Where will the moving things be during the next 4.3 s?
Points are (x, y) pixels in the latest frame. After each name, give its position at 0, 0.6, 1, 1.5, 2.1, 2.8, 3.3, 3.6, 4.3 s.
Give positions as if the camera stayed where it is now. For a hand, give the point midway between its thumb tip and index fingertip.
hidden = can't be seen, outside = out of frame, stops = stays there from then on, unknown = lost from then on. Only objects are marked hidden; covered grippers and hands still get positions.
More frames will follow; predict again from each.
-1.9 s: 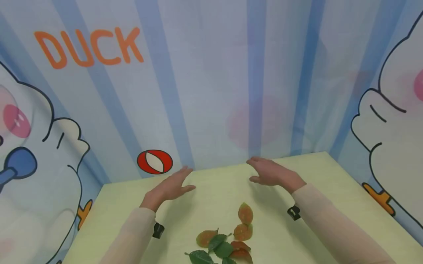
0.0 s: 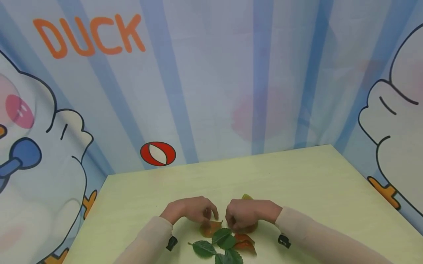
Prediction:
small dark green leaf: (221, 235) (217, 212) (216, 213) (214, 214) (211, 210) (203, 201) (197, 193) (195, 189) (192, 191)
left hand: (214, 215) (217, 201) (214, 207) (213, 208) (209, 205) (202, 197) (198, 189) (196, 186) (192, 188)
right hand: (230, 221) (228, 206) (226, 205) (223, 208) (230, 230) (231, 234) stops

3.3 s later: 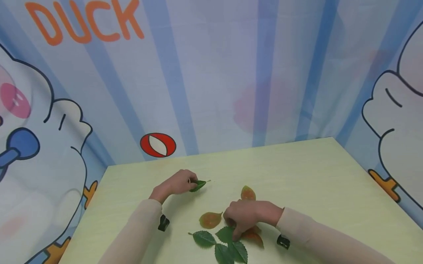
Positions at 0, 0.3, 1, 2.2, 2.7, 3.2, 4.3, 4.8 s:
yellow-orange leaf: (210, 220) (210, 220) (210, 220) (210, 220) (210, 220) (210, 220) (209, 221) (200, 219)
left hand: (198, 182) (196, 178) (192, 180) (191, 180) (190, 179) (202, 189) (207, 213) (198, 212)

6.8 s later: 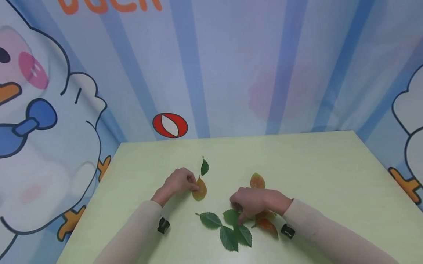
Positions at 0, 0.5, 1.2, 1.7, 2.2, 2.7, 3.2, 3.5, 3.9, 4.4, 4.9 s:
small green leaf: (231, 216) (231, 216) (231, 216) (231, 216) (231, 218) (230, 216) (227, 200) (226, 192) (229, 180) (229, 167) (227, 163)
left hand: (198, 183) (197, 180) (208, 190) (211, 206) (211, 213) stops
right hand: (236, 211) (236, 211) (236, 211) (235, 212) (236, 212) (235, 212) (234, 199) (232, 193) (232, 182) (231, 171) (228, 165)

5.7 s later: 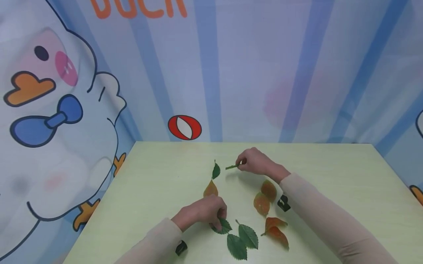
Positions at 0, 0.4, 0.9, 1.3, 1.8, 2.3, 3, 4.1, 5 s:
right hand: (234, 164) (234, 161) (233, 164) (231, 162) (231, 164) (231, 164) (231, 161) (253, 171) (263, 185)

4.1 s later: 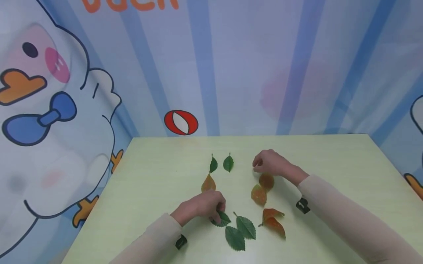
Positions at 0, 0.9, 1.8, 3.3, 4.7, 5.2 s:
yellow-orange leaf: (266, 181) (266, 182) (265, 198) (270, 214) (251, 187) (233, 185)
right hand: (250, 165) (260, 178) (259, 193) (264, 204) (252, 182) (235, 180)

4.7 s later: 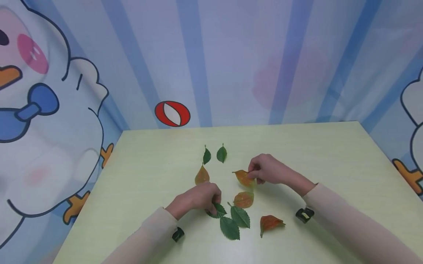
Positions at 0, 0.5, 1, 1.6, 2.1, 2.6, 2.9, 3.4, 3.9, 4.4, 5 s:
yellow-orange leaf: (245, 178) (227, 176) (225, 176) stops
yellow-orange leaf: (243, 199) (243, 199) (243, 199) (243, 199) (243, 199) (243, 199) (243, 199) (244, 200) (255, 205) (262, 202) (260, 202)
left hand: (215, 204) (215, 203) (215, 204) (215, 203) (214, 204) (215, 204) (215, 204) (215, 204) (217, 202) (221, 197) (223, 200)
right hand: (245, 173) (229, 171) (231, 172) (228, 171) (229, 172) (239, 182) (239, 191) (242, 196) (250, 201) stops

